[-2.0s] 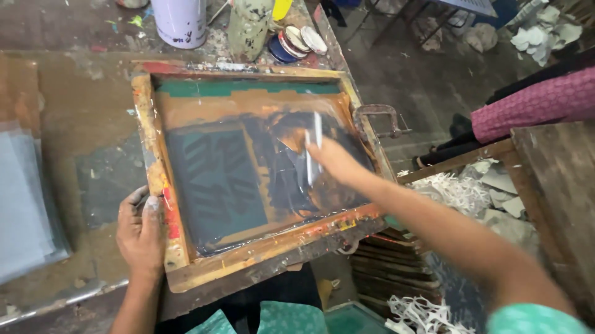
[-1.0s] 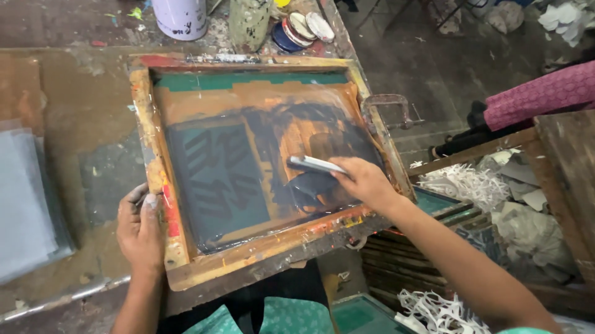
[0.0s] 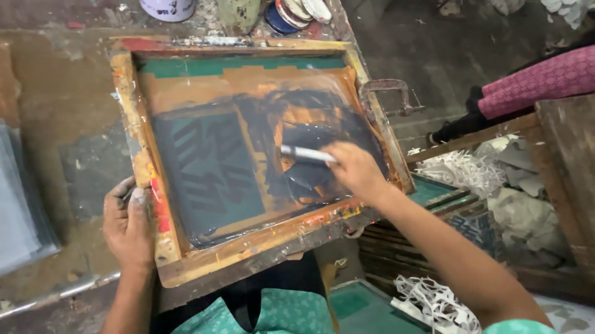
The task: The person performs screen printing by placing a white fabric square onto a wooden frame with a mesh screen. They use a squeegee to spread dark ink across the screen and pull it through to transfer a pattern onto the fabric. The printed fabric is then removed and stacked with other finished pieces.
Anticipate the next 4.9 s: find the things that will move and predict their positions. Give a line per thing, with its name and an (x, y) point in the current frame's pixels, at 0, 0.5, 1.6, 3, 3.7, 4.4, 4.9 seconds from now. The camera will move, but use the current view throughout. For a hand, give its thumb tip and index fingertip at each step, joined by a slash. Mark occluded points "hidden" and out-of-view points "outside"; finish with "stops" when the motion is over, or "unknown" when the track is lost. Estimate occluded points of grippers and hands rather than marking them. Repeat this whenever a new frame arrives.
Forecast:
small metal squeegee: (309, 154) (308, 149) (299, 128) (303, 169) (302, 141) (305, 199) (314, 108)
right hand: (327, 161)/(322, 148) (325, 156)/(322, 146) (318, 138)/(314, 126) (328, 176)/(320, 162) (325, 152)/(318, 143) (335, 194)/(322, 183) (337, 120)/(329, 108)

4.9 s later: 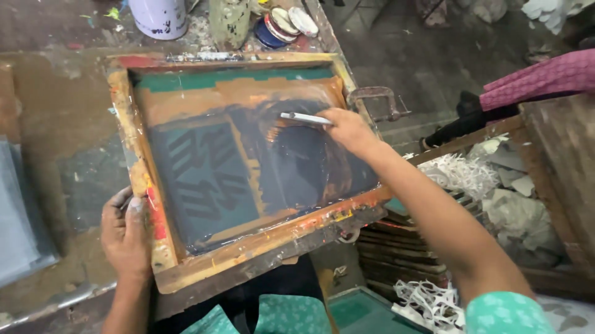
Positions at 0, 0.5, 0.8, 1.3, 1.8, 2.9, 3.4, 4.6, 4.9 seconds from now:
small metal squeegee: (306, 120) (308, 106) (323, 165) (303, 157) (301, 182) (297, 128) (299, 131) (297, 183) (294, 148)
right hand: (328, 130)/(321, 120) (314, 119)/(313, 117) (315, 168)/(318, 169) (296, 157)/(300, 162) (326, 179)/(306, 173) (318, 139)/(315, 130) (323, 145)/(319, 138) (323, 184)/(313, 174) (318, 157)/(310, 147)

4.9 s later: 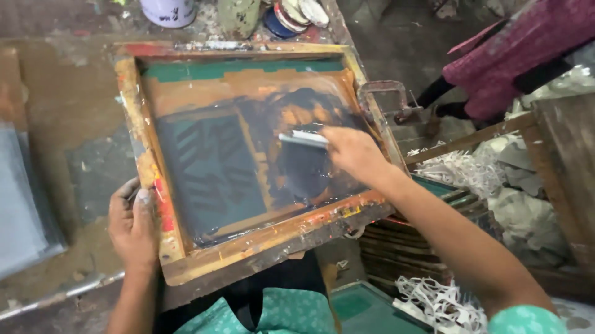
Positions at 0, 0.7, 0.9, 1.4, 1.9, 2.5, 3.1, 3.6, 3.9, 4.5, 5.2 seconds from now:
small metal squeegee: (305, 140) (310, 178) (305, 129) (304, 134) (305, 138) (312, 167) (310, 202) (314, 197) (312, 129) (314, 104) (316, 158)
left hand: (143, 194)/(138, 181) (145, 196)/(141, 182) (142, 196)/(138, 183) (144, 195)/(139, 184) (145, 195)/(141, 183) (146, 193)/(142, 180) (146, 191)/(142, 178) (145, 191)/(141, 178) (145, 189)/(141, 176) (148, 187)/(142, 173) (151, 182)/(144, 171)
right hand: (329, 150)/(321, 140) (337, 179)/(324, 168) (329, 140)/(320, 128) (330, 147)/(321, 135) (330, 149)/(321, 140) (339, 170)/(329, 162) (341, 202)/(325, 190) (342, 197)/(327, 186) (341, 135)/(328, 123) (320, 118)/(317, 114) (303, 159)/(313, 163)

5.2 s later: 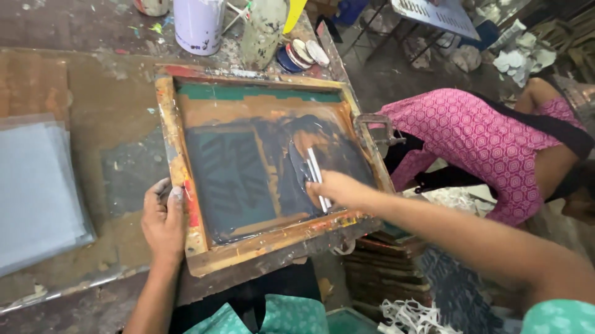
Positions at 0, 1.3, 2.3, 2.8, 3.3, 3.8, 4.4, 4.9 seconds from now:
wooden screen printing frame: (271, 164) (240, 168) hidden hidden (237, 159) (280, 174) (293, 177) (293, 174)
small metal squeegee: (318, 179) (326, 176) (321, 172) (322, 174) (324, 173) (335, 159) (335, 165) (330, 182)
left hand: (177, 190)/(170, 181) (130, 184)/(128, 180) unknown
right hand: (307, 179)/(315, 183) (333, 190)/(337, 177) (327, 189)/(331, 177) (328, 191)/(333, 179) (333, 189)/(336, 176) (347, 169)/(344, 160) (348, 176)/(343, 163) (344, 189)/(338, 177)

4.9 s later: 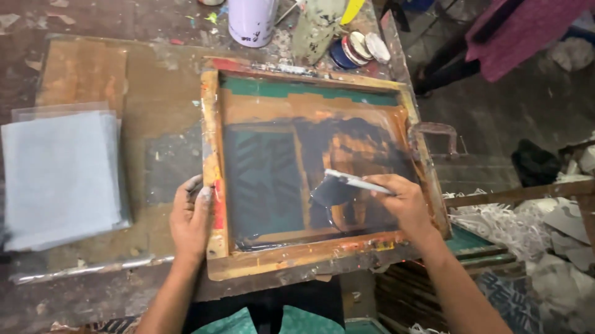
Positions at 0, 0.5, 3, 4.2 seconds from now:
wooden screen printing frame: (318, 169) (317, 167) (460, 169) (318, 163)
small metal squeegee: (358, 183) (259, 131) (529, 169) (258, 141)
left hand: (204, 193)/(201, 179) (202, 192)/(199, 178) (317, 247)/(302, 201) (244, 162)/(241, 140)
right hand: (373, 193)/(367, 179) (281, 143)/(269, 129) (525, 277)/(532, 257) (279, 155)/(265, 140)

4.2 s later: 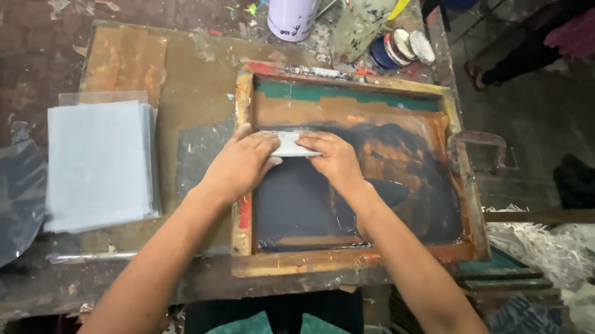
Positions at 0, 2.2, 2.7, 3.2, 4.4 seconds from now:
wooden screen printing frame: (353, 172) hidden (464, 177) (468, 190) (351, 173)
small metal squeegee: (293, 144) hidden (579, 211) (576, 217) (288, 149)
translucent white sheet: (97, 165) (102, 149) (290, 164) (297, 177) hidden
left hand: (277, 166)/(276, 142) (159, 147)/(150, 134) (271, 174)/(261, 158) (343, 273)/(332, 223) (274, 167)/(275, 149)

